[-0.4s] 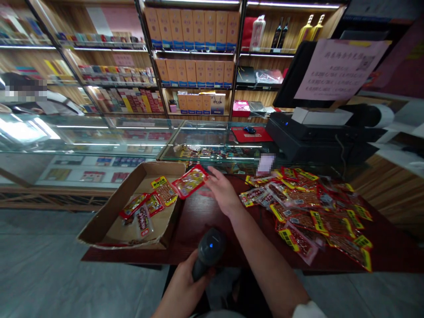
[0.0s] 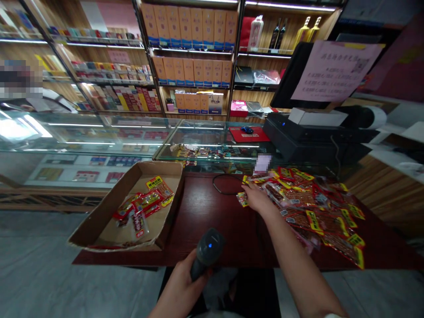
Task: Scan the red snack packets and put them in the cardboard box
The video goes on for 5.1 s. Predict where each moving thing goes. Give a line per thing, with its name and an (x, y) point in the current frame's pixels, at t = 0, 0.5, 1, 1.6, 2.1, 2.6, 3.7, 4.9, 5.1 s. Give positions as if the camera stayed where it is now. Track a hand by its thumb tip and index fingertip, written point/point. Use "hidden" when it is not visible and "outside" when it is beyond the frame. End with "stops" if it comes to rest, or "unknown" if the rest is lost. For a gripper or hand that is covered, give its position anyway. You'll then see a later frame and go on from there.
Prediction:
clear narrow snack packet: (252, 195) (247, 195) (236, 215) (240, 213) (243, 210) hidden (135, 208) stops
clear narrow snack packet: hidden hidden hidden hidden hidden hidden (266, 195) (243, 211) (236, 217)
left hand: (209, 271)/(214, 259) (210, 274)/(215, 259) (210, 269)/(215, 257) (211, 268)/(215, 260) (215, 264)/(213, 265) (214, 263)/(211, 264) (217, 261)/(213, 261) (218, 267)/(216, 264) (217, 267)/(216, 262)
right hand: (247, 194)/(239, 187) (245, 200)/(243, 197) (237, 219)/(237, 206) (241, 216)/(241, 208) (243, 214)/(246, 209) unknown

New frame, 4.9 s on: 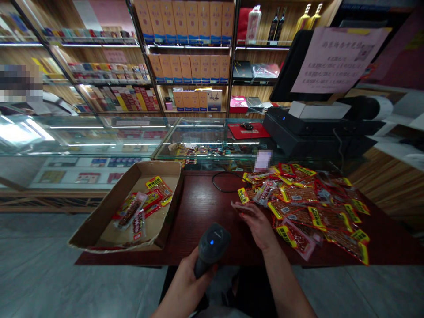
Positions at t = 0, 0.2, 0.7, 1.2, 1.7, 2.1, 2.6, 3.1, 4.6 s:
black barcode scanner: (212, 246) (211, 246) (209, 247) (210, 247) (208, 247) (209, 247) (205, 244) (207, 245) (202, 242)
clear narrow snack packet: (242, 208) (236, 215) (231, 228) (234, 215) (235, 215) (199, 188) (141, 213) stops
large yellow-edged red snack packet: hidden hidden hidden hidden hidden (251, 193) (247, 191) (253, 197) (217, 190)
left hand: (217, 266)/(215, 263) (216, 266)/(216, 261) (214, 266)/(213, 262) (213, 267)/(214, 262) (213, 267)/(213, 261) (213, 267)/(213, 257) (213, 262)/(210, 258) (215, 264)/(212, 260) (213, 256)/(208, 257)
right hand: (242, 213)/(242, 208) (241, 218)/(234, 216) (243, 227)/(229, 215) (244, 215)/(236, 213) (244, 214)/(237, 211) (206, 188)/(201, 183) (239, 197)/(243, 187) (256, 198)/(256, 195) (230, 192)/(228, 188)

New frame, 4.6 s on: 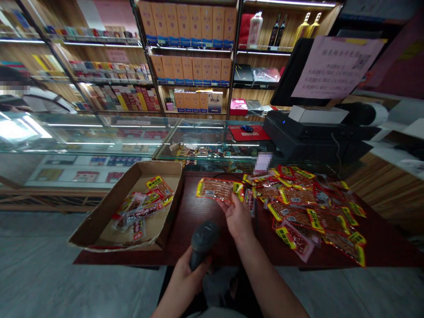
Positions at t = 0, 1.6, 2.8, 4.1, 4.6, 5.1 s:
black barcode scanner: (203, 242) (209, 244) (209, 242) (214, 239) (209, 238) (202, 239)
large yellow-edged red snack packet: (219, 190) (142, 218) stops
clear narrow snack packet: (250, 202) (249, 208) hidden (153, 222) stops
small red snack packet: hidden hidden hidden (292, 233) (277, 219) (234, 226)
right hand: (231, 192)/(230, 188) (245, 206)/(247, 203) unknown

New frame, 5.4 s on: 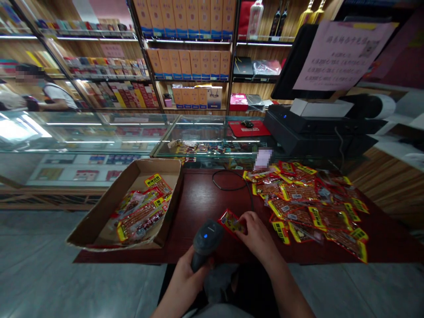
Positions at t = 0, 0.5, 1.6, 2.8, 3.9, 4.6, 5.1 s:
black barcode scanner: (207, 241) (207, 241) (214, 250) (217, 244) (201, 263) (201, 260) (201, 258)
small red snack packet: (233, 223) (237, 223) (237, 206) (155, 219) stops
yellow-edged red snack packet: (280, 230) (280, 230) (280, 230) (285, 232) (226, 221) (221, 221) (227, 209)
left hand: (214, 261)/(210, 260) (215, 258)/(211, 260) (214, 272)/(220, 260) (219, 266)/(218, 259) (206, 292)/(205, 289) unknown
right hand: (239, 232)/(239, 223) (246, 229)/(243, 220) (243, 199)/(243, 193) (280, 233)/(283, 231) (233, 235)/(226, 230) (225, 235)/(226, 218) (236, 214)/(232, 203)

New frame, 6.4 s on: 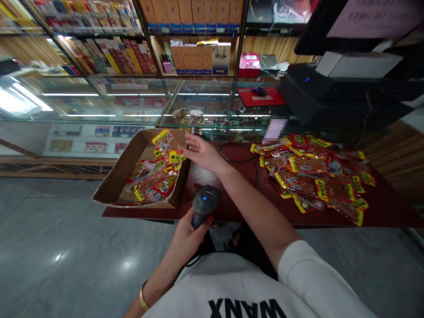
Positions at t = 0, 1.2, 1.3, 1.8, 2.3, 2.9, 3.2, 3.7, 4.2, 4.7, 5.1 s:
black barcode scanner: (205, 204) (218, 199) (220, 198) (218, 196) (219, 200) (220, 198) (216, 200) (216, 204) (209, 200) (211, 200) (217, 198)
yellow-edged red snack packet: (169, 146) (168, 161) (168, 161) (168, 161) (168, 161) (168, 161) (168, 161) (168, 161) (168, 161) hidden hidden
yellow-edged red snack packet: hidden (287, 178) (284, 178) (246, 182) (244, 186) (244, 167) (244, 168) (241, 173) (230, 162) (128, 183) (128, 183)
left hand: (214, 218)/(210, 215) (224, 212)/(222, 211) (225, 212)/(223, 211) (222, 207)/(220, 207) (224, 213)/(222, 211) (224, 213)/(223, 211) (220, 214)/(219, 211) (219, 218)/(219, 217) (217, 211)/(214, 210) (218, 212)/(214, 213) (222, 211)/(220, 213)
right hand: (178, 152)/(181, 137) (279, 181)/(281, 177) (279, 182)/(278, 180) (240, 197)/(237, 195) (251, 195)/(236, 177) (243, 174)/(247, 165) (248, 172)/(247, 166) (247, 177)/(244, 172) (232, 164)/(231, 160) (254, 166)/(250, 158) (276, 172)/(275, 168)

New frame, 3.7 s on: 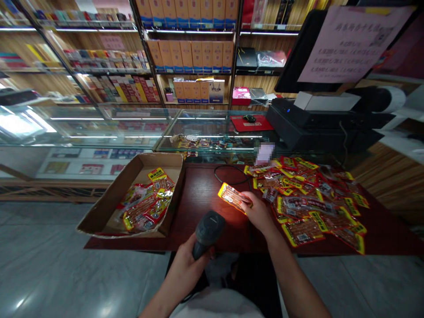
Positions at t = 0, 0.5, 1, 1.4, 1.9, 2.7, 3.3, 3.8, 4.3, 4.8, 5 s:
yellow-edged red snack packet: (235, 197) (223, 187) (119, 212) stops
clear narrow snack packet: hidden hidden hidden (275, 194) (232, 205) (228, 214) (238, 197) (239, 201) (238, 200) (140, 205) (140, 205)
left hand: (211, 249)/(211, 249) (209, 241)/(207, 239) (211, 242)/(207, 243) (215, 242)/(213, 243) (210, 240)/(207, 239) (211, 239)/(207, 238) (211, 242)/(209, 238) (212, 250)/(212, 247) (213, 248)/(211, 246) (213, 244)/(209, 244) (212, 241)/(209, 241)
right hand: (242, 202)/(238, 196) (225, 189)/(224, 184) (247, 190)/(243, 182) (270, 196)/(269, 191) (224, 220)/(223, 211) (236, 215)/(228, 207) (239, 202)/(236, 199) (244, 202)/(238, 204) (242, 200)/(237, 200) (198, 193)/(196, 175) (277, 205)/(271, 194)

